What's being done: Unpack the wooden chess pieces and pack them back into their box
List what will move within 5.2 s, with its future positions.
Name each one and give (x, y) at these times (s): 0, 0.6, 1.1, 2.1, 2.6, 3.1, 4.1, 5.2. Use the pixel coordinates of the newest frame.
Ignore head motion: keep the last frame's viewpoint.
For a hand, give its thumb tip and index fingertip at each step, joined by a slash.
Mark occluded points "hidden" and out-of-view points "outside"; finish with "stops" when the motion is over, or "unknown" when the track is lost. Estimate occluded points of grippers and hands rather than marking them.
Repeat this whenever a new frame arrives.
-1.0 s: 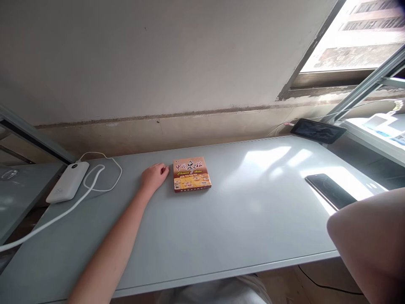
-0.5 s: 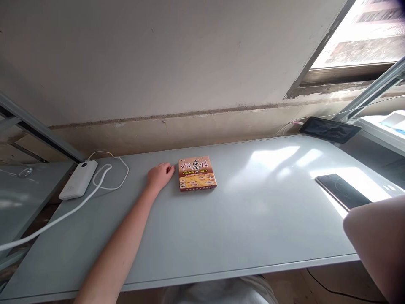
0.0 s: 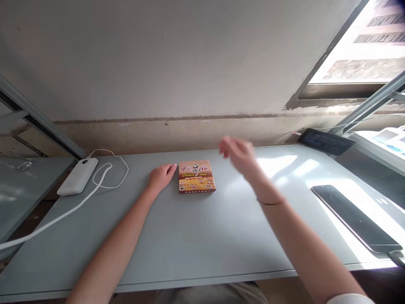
printed chess box lid: (196, 177) (194, 174) (174, 164) (149, 176) stops
white chess box tray: hidden (197, 190) (197, 178) (201, 181) (199, 183) (197, 185) stops
left hand: (175, 166)/(174, 174) (181, 168)/(187, 167) (176, 172)/(172, 162) (176, 173)/(182, 168) (183, 172)/(186, 170) (184, 171)/(180, 177) (193, 170)/(192, 167) (183, 171)/(182, 172)
right hand: (215, 153)/(215, 159) (212, 164)/(205, 163) (212, 168)/(209, 165) (215, 174)/(211, 178) (213, 176)/(209, 175) (211, 178)/(208, 177) (207, 177)/(204, 165) (213, 169)/(208, 169)

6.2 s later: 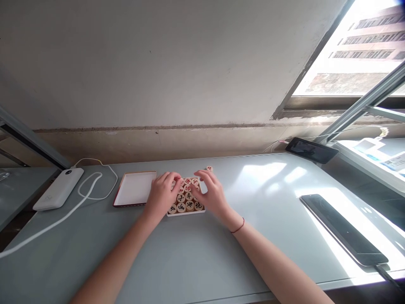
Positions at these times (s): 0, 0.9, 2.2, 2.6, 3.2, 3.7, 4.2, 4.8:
round wooden chess piece: hidden (171, 179) (182, 180) (218, 166) (216, 169) hidden hidden hidden
round wooden chess piece: hidden hidden hidden hidden (190, 180) (217, 168) stops
left hand: (181, 180)/(181, 183) (174, 181)/(176, 179) (183, 185)/(182, 185) (180, 183)/(185, 179) (187, 189)/(190, 178) (185, 189)/(190, 182) (184, 186)/(184, 187) (187, 181)/(184, 184)
right hand: (194, 184)/(192, 178) (210, 170)/(208, 167) (189, 188)/(185, 181) (218, 169)/(217, 169) (194, 182)/(192, 176) (218, 171)/(215, 169) (214, 169)/(212, 168) (198, 178)/(198, 181)

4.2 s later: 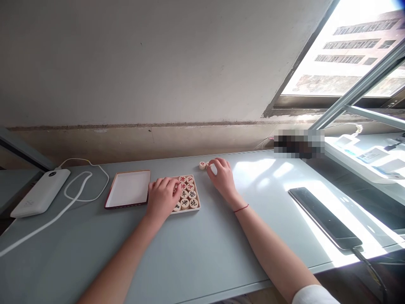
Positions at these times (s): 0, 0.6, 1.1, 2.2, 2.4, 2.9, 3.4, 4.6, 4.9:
round wooden chess piece: hidden hidden hidden (174, 173) (178, 174) (188, 175) (215, 164) stops
left hand: (179, 184)/(179, 186) (182, 179)/(179, 183) (181, 180)/(179, 183) (178, 176)/(177, 169) (181, 177)/(180, 170) (187, 184)/(188, 173) (184, 183)/(184, 170) (190, 180)/(188, 183) (187, 177)/(185, 177)
right hand: (208, 167)/(207, 166) (193, 176)/(193, 179) (192, 177)/(192, 181) (218, 166)/(218, 164) (216, 167)/(217, 165) (192, 177)/(190, 172) (216, 168)/(216, 166) (197, 173)/(193, 180) (190, 182)/(187, 174)

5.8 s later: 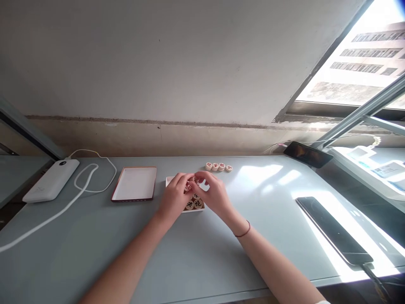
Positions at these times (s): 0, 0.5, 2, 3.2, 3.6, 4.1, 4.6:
round wooden chess piece: (192, 179) (228, 167) stops
round wooden chess piece: hidden hidden hidden (188, 185) (211, 173) stops
left hand: (192, 183)/(196, 176) (178, 182)/(181, 181) (175, 191)/(174, 192) (185, 191)/(187, 184) (181, 190)/(185, 182) (177, 187)/(179, 186) (182, 188)/(179, 193)
right hand: (194, 181)/(195, 177) (229, 167)/(229, 165) (196, 177)/(203, 193) (186, 188)/(187, 187) (211, 175)/(210, 175) (211, 174)/(211, 172) (194, 181)/(195, 189)

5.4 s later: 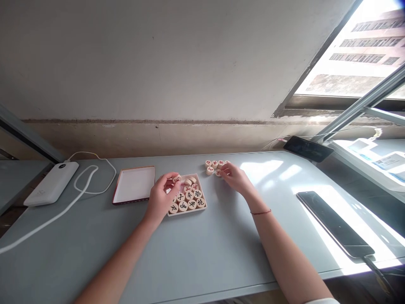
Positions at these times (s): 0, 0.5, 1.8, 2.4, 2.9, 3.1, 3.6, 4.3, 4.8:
round wooden chess piece: (177, 178) (190, 180) (218, 167) stops
round wooden chess piece: hidden hidden hidden hidden hidden hidden hidden (193, 179) (223, 168)
left hand: (179, 182)/(178, 177) (193, 194)/(194, 186) (188, 186)/(192, 184) (181, 184)/(182, 187) (183, 189)/(183, 192) (183, 190)/(186, 190) (183, 190)/(183, 194) (187, 186)/(187, 182) (183, 187)/(185, 182)
right hand: (221, 171)/(222, 172) (197, 186)/(193, 183) (198, 183)/(192, 184) (195, 184)/(191, 184) (191, 189)/(187, 188) (191, 189)/(187, 188) (226, 169)/(227, 172) (202, 176)/(199, 178) (225, 167)/(225, 170)

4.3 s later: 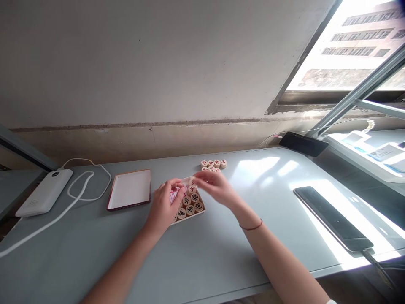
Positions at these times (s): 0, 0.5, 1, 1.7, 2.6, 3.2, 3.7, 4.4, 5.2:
round wooden chess piece: (187, 182) (219, 169) stops
round wooden chess piece: hidden hidden hidden hidden (193, 187) (227, 172) (225, 172) hidden hidden
round wooden chess piece: hidden hidden hidden hidden hidden (188, 189) (191, 185) (227, 169) (224, 169)
left hand: (182, 189)/(182, 185) (179, 190)/(180, 185) (176, 190)/(179, 187) (160, 190)/(166, 186) (190, 191)/(191, 190) (186, 188)/(189, 189) (191, 186)/(192, 181) (187, 186)/(189, 180) (170, 198)/(169, 208)
right hand: (197, 178)/(195, 180) (221, 168)/(221, 171) (217, 173)/(218, 171) (195, 185)/(190, 186) (195, 189)/(191, 191) (228, 170)/(228, 177) (193, 184)/(192, 188) (227, 172)/(228, 169) (190, 191)/(200, 201)

